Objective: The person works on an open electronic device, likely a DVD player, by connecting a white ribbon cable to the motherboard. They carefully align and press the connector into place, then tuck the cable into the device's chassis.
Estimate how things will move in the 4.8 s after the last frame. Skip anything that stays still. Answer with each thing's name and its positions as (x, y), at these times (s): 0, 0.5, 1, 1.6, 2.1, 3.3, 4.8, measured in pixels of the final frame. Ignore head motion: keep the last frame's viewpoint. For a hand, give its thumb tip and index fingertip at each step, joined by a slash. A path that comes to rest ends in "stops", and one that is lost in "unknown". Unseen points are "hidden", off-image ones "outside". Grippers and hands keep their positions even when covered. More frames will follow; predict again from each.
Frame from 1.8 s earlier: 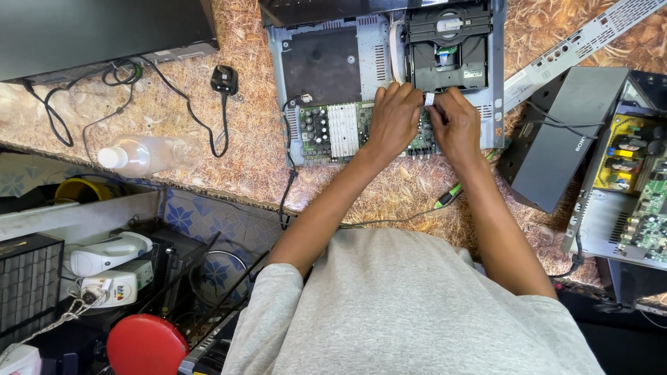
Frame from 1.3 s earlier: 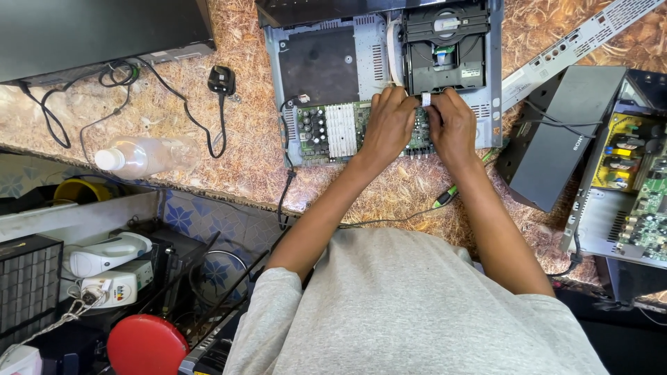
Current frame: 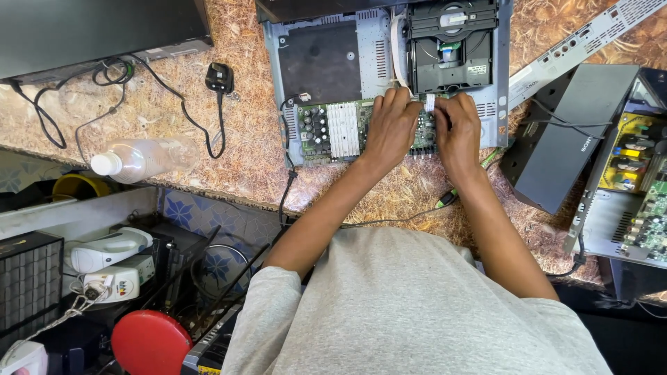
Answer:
left hand: (414, 113)/(419, 112) (412, 112)/(418, 111) (405, 103)/(409, 92) (403, 86)/(408, 90) (406, 93)/(409, 91) (393, 89)/(402, 88) (393, 97)/(401, 101)
right hand: (438, 107)/(431, 107) (439, 108)/(429, 110) (450, 105)/(450, 94) (427, 105)/(425, 99) (412, 100)/(419, 96) (415, 100)/(415, 101) (421, 110)/(417, 109)

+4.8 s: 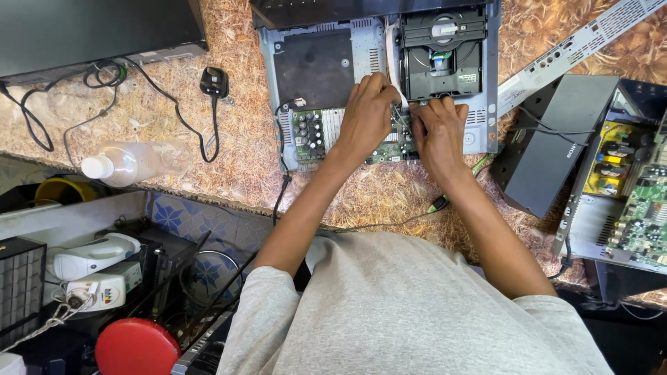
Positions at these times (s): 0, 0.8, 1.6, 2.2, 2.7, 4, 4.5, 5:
left hand: (388, 102)/(396, 106) (402, 128)/(400, 110) (400, 126)/(398, 111) (400, 129)/(395, 111) (380, 123)/(404, 104) (364, 118)/(373, 105) stops
right hand: (415, 115)/(411, 114) (415, 115)/(411, 112) (413, 114)/(409, 113) (414, 113)/(410, 118) (416, 114)/(410, 112) (434, 126)/(431, 119) (425, 129)/(426, 128) (424, 131)/(424, 130)

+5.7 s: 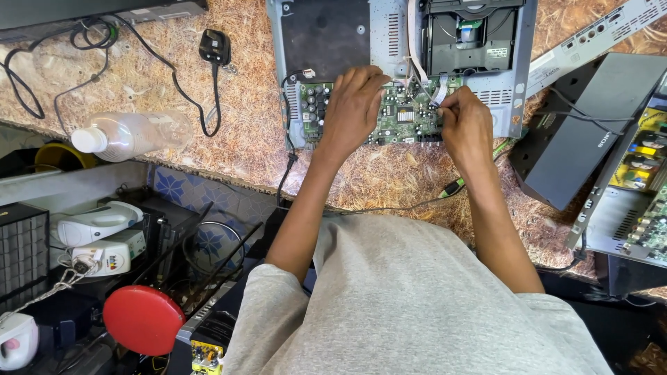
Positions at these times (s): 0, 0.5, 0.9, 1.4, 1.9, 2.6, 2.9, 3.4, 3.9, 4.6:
thin grey wires with small connector: (425, 93) (424, 95) (428, 95) (420, 96) (417, 98) (420, 90) (419, 88) (415, 90) stops
left hand: (380, 92)/(388, 78) (383, 91)/(390, 85) (402, 113)/(402, 105) (396, 102)/(399, 100) (398, 95)/(402, 88) (399, 99)/(401, 98) (398, 100)/(400, 96) (399, 102)/(398, 98) (401, 105)/(401, 100) (391, 105)/(399, 104)
right hand: (451, 111)/(444, 110) (441, 116)/(441, 113) (447, 114)/(448, 109) (445, 98)/(442, 95) (436, 87)/(433, 84) (443, 107)/(438, 102) (424, 118)/(414, 113) (414, 120)/(406, 100) (418, 116)/(407, 100) (412, 119)/(403, 108)

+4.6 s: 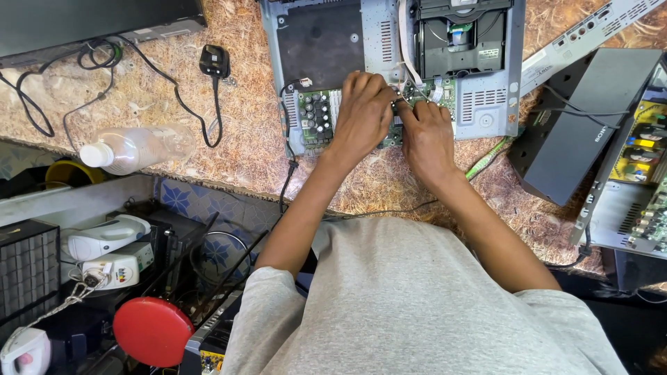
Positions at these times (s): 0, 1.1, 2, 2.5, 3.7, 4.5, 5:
left hand: (387, 106)/(395, 104) (392, 84)/(396, 80) (387, 87)/(389, 89) (381, 85)/(390, 92) (399, 89)/(399, 86) (395, 86)/(393, 87) (399, 89)/(403, 82)
right hand: (409, 118)/(399, 108) (411, 121)/(398, 113) (412, 120)/(398, 112) (412, 120)/(398, 113) (408, 185)/(401, 180) (421, 202)/(415, 198) (453, 177)/(451, 165)

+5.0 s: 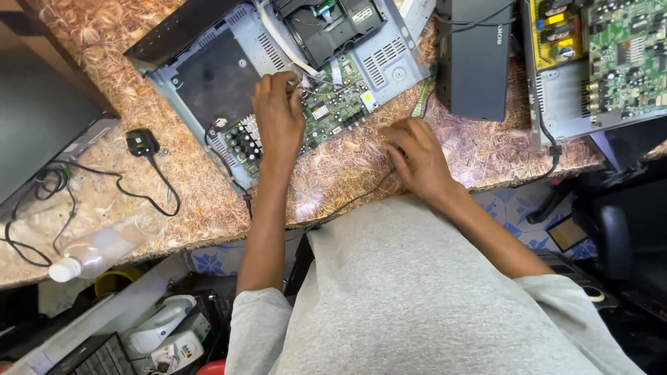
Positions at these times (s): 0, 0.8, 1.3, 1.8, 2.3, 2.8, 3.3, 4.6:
thin grey wires with small connector: (310, 82) (322, 86) (324, 85) (338, 87) (340, 86) (337, 88) (331, 91) (332, 91)
left hand: (298, 90)/(296, 82) (328, 99)/(323, 103) (304, 106)/(313, 95) (316, 101)/(328, 92) (321, 95)/(329, 90) (327, 101)/(337, 104) (321, 97)/(329, 100) (320, 105)/(335, 103)
right hand: (383, 145)/(376, 135) (357, 85)/(357, 85) (361, 86)/(359, 83) (364, 83)/(360, 81) (358, 79)/(359, 78) (357, 85)/(360, 83) (357, 81)/(357, 80) (357, 78)/(357, 79)

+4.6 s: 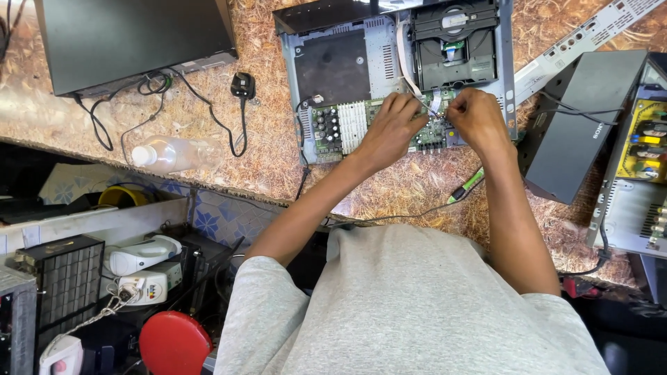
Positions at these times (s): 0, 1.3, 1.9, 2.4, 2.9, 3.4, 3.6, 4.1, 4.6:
black power cord with white connector: (300, 138) (300, 138) (300, 138) (300, 138) (300, 138) (302, 107) (305, 103) (290, 112) (296, 108)
left hand: (412, 121)/(424, 125) (416, 135)/(430, 119) (416, 139)/(430, 122) (426, 138)/(430, 119) (422, 146)/(428, 129) (294, 111)/(295, 94) (301, 104)/(302, 93) (290, 105)/(293, 107) (296, 109)/(297, 99)
right hand: (449, 114)/(448, 115) (453, 114)/(452, 116) (450, 118)/(448, 118) (448, 120)/(446, 116) (448, 125)/(450, 111) (431, 173)/(424, 157) (419, 190)/(413, 177) (404, 209)/(395, 198) (395, 207)/(392, 196)

